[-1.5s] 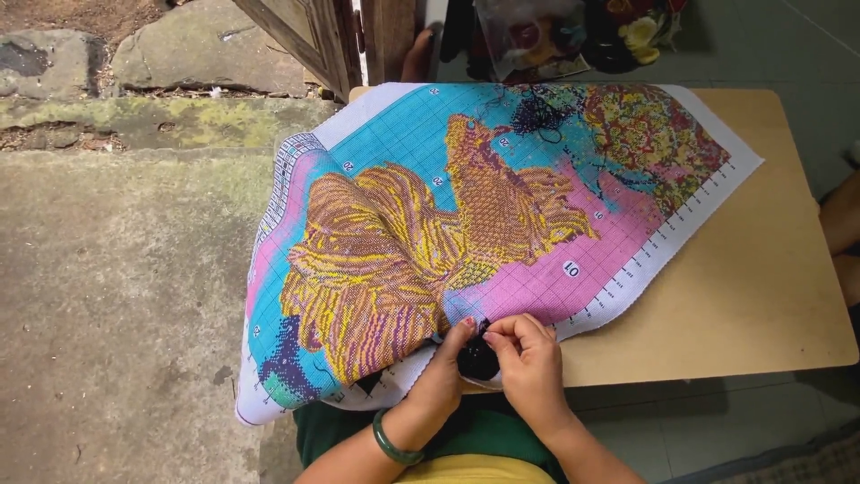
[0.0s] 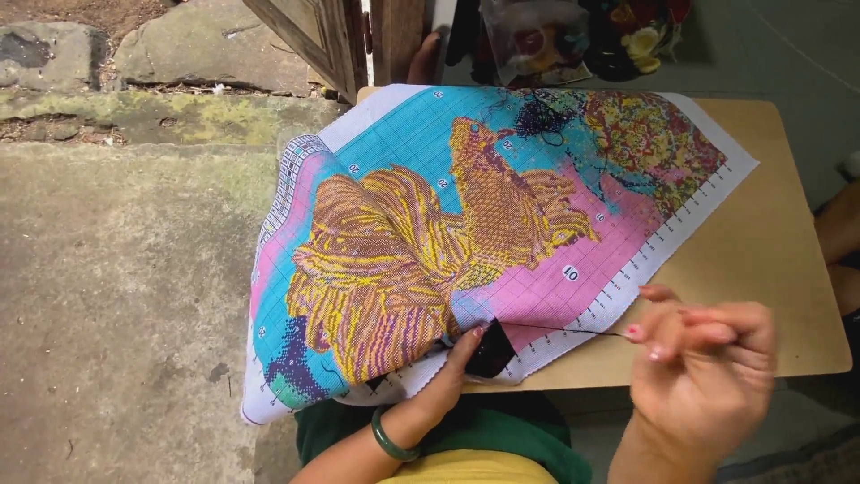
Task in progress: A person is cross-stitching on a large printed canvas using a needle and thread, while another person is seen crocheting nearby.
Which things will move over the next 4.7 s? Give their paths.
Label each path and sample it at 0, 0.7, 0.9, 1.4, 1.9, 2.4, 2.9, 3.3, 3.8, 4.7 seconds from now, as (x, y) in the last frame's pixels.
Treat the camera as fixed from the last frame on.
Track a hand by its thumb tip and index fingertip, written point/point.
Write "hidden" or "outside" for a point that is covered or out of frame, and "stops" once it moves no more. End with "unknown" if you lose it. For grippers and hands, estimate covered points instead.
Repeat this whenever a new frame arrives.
sewing needle with black thread: (632, 335) (490, 334) (490, 332) (489, 330) (487, 330) (480, 323) (507, 309) (474, 314) (651, 323) (492, 331)
left hand: (476, 328)/(477, 303) (477, 323)/(481, 301) (479, 322)/(480, 301) (478, 327)/(480, 309) (474, 320)/(478, 313) (472, 327)/(487, 305) (476, 327)/(482, 300) (473, 332)/(474, 308) (473, 326)/(481, 308) (477, 325)/(492, 318)
right hand: (694, 318)/(696, 330) (500, 342)/(491, 335) (496, 337)/(494, 334) (495, 337)/(493, 337) (493, 334)/(493, 339) (489, 321)/(500, 284) (510, 310)/(510, 309) (475, 316)/(478, 314) (662, 320)/(657, 325) (499, 338)/(494, 333)

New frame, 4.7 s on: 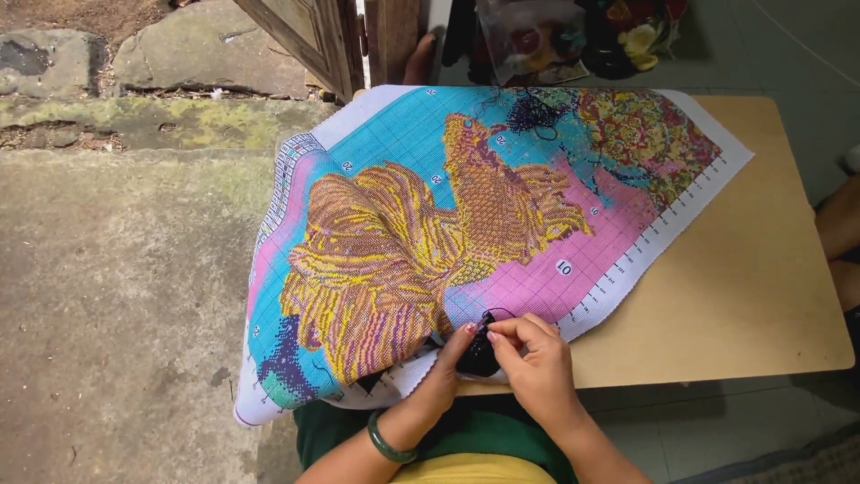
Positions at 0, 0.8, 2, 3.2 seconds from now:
sewing needle with black thread: (486, 329) (479, 331) (477, 326) (601, 302)
left hand: (472, 324)/(487, 317) (466, 319)/(469, 311) (465, 315)/(474, 309) (457, 321)/(455, 302)
right hand: (494, 336)/(488, 332) (487, 334)/(486, 339) (484, 330)/(485, 334) (608, 300)/(604, 295)

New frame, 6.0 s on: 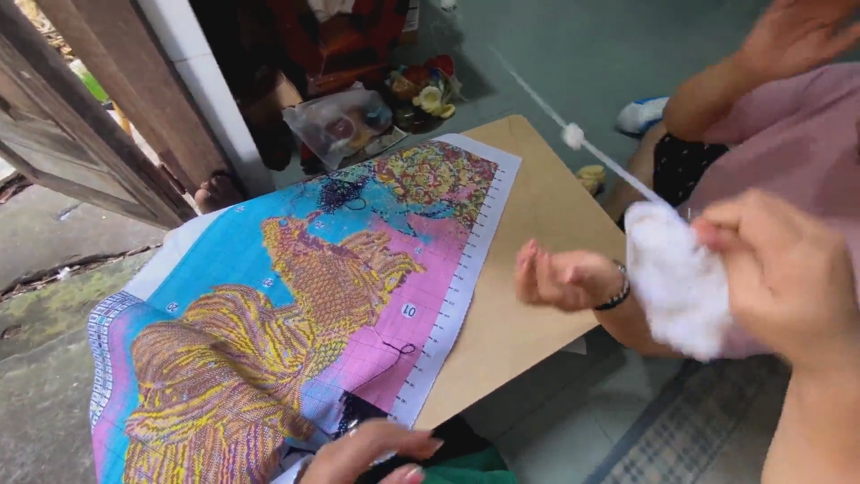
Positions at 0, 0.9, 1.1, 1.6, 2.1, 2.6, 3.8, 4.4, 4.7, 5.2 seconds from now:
white crochet piece with trailing yarn: (676, 282) (534, 407) (530, 400) (541, 398) (557, 409) (540, 404) (521, 387) stops
yellow-handled crochet hook: hidden (567, 350) (564, 351) (574, 373) (589, 377) (568, 356) (559, 368) stops
left hand: (423, 470)/(434, 441) (528, 361)/(531, 377) (516, 355)/(517, 379) (506, 341)/(511, 332) (529, 366)/(550, 376) (528, 365)/(540, 346) stops
right hand: (717, 226)/(702, 236) (565, 355)/(555, 359) (564, 356)/(548, 354) (549, 396)/(545, 377) (566, 405)/(559, 384) (564, 368)/(557, 352) (578, 392)/(552, 361) (573, 400)/(549, 369) (571, 397)/(550, 363) (559, 396)/(543, 361)

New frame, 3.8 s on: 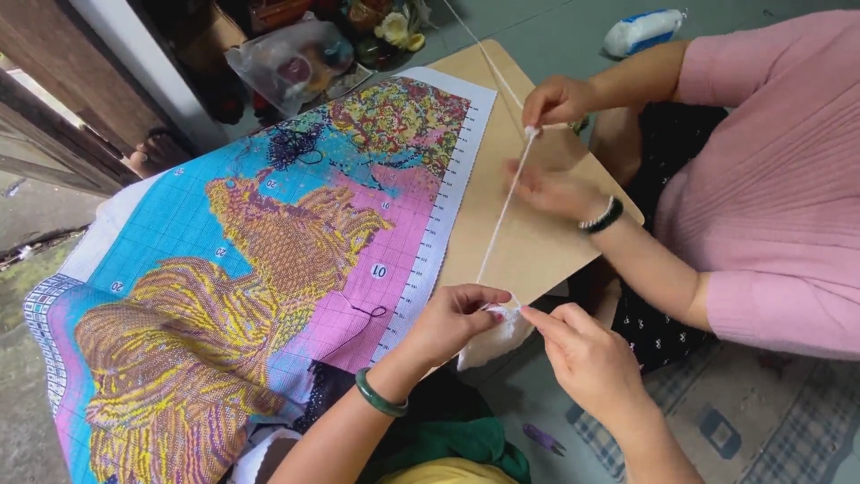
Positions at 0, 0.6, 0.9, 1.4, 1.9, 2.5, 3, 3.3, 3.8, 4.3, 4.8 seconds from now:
yellow-handled crochet hook: (529, 317) (529, 320) (530, 319) (524, 319) (529, 326) (528, 350) (532, 325) (533, 329) stops
left hand: (498, 316)/(510, 300) (503, 313)/(509, 300) (502, 316)/(510, 299) (503, 317)/(510, 295) (500, 310)/(515, 286) (499, 301)/(496, 279) (503, 304)/(500, 283) (499, 302)/(501, 284) (496, 304)/(505, 297) (517, 332)/(512, 299) (505, 334)/(524, 308)
right hand: (552, 337)/(525, 308) (547, 345)/(522, 317) (545, 343)/(523, 310) (532, 342)/(516, 309) (532, 332)/(514, 299) (524, 325)/(511, 295) (535, 333)/(517, 296) (533, 337)/(512, 300) (539, 347)/(509, 311) (542, 340)/(511, 317) (543, 336)/(514, 321)

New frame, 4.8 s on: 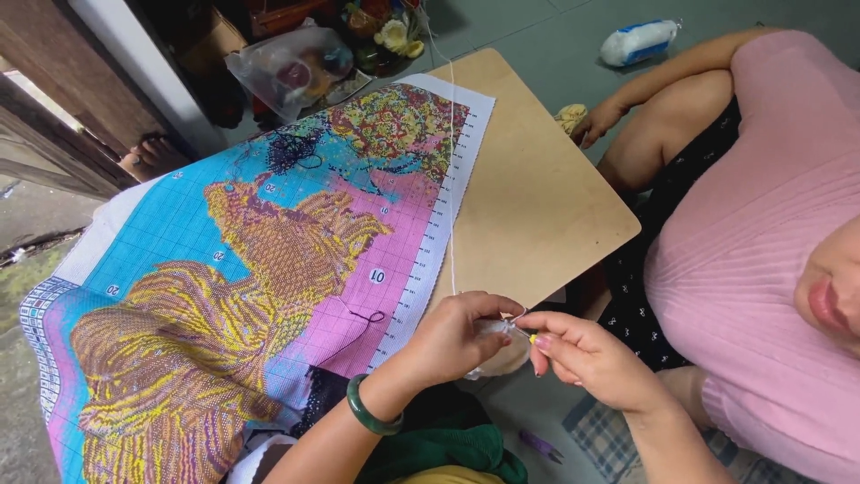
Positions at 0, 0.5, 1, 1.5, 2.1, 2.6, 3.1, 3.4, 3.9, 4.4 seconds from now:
white crochet piece with trailing yarn: (501, 351) (495, 351) (494, 342) (499, 349) (501, 352) (482, 379) (467, 389) (463, 384) (496, 340) (505, 347)
yellow-handled crochet hook: (533, 337) (529, 335) (523, 352) (532, 353) (532, 344) (540, 357) (535, 356) (544, 364) (541, 334) (551, 312)
left hand: (503, 339)/(521, 313) (500, 337)/(522, 313) (499, 313)/(505, 288) (498, 324)/(516, 293) (514, 340)/(524, 308) (508, 357)/(522, 320) (498, 361)/(518, 332) (500, 360)/(520, 331) (502, 340)/(517, 296) (486, 323)/(495, 266)
right hand: (540, 341)/(511, 326) (537, 336)/(509, 321) (519, 330)/(506, 299) (523, 337)/(504, 308) (540, 346)/(531, 323) (548, 362)/(532, 348) (553, 367)/(528, 351) (552, 367)/(530, 362) (510, 345)/(511, 335) (531, 313)/(535, 323)

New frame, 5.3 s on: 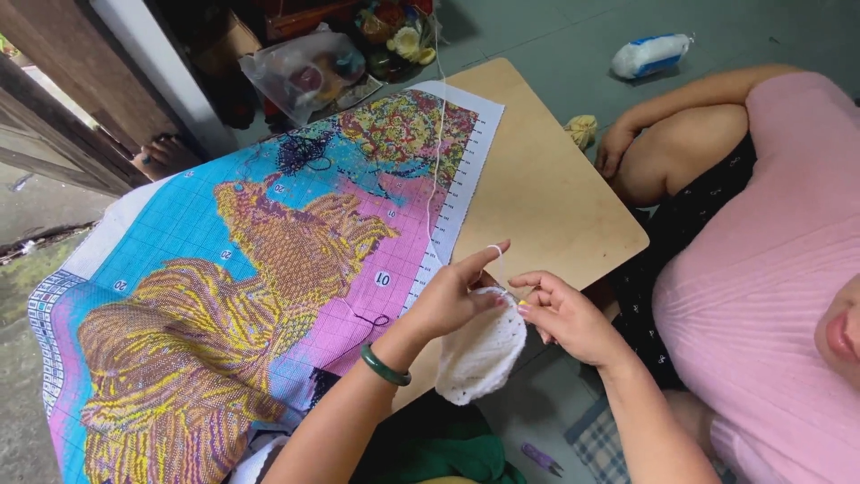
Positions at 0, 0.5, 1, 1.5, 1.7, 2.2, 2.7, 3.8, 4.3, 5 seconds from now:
white crochet piece with trailing yarn: (480, 348) (477, 350) (476, 352) (499, 330) (498, 335) (501, 337) (498, 350) (494, 356) (497, 354) (478, 356)
yellow-handled crochet hook: (524, 305) (524, 307) (525, 306) (549, 308) (543, 305) (537, 330) (538, 309) (542, 344) (542, 337) (533, 322)
left hand: (499, 302)/(505, 248) (497, 314)/(510, 248) (492, 306)/(516, 240) (489, 273)/(483, 254) (503, 281)/(511, 254) (522, 297)/(516, 262) (524, 308)/(519, 279) (517, 302)/(522, 270) (523, 313)/(529, 300) (505, 321)/(516, 300)
right hand: (522, 311)/(512, 284) (523, 307)/(505, 290) (514, 304)/(501, 287) (530, 293)/(515, 276) (528, 297)/(513, 280) (521, 300)/(510, 276) (539, 312)/(535, 289) (537, 318)/(522, 291) (536, 316)/(527, 303) (539, 330)/(521, 305)

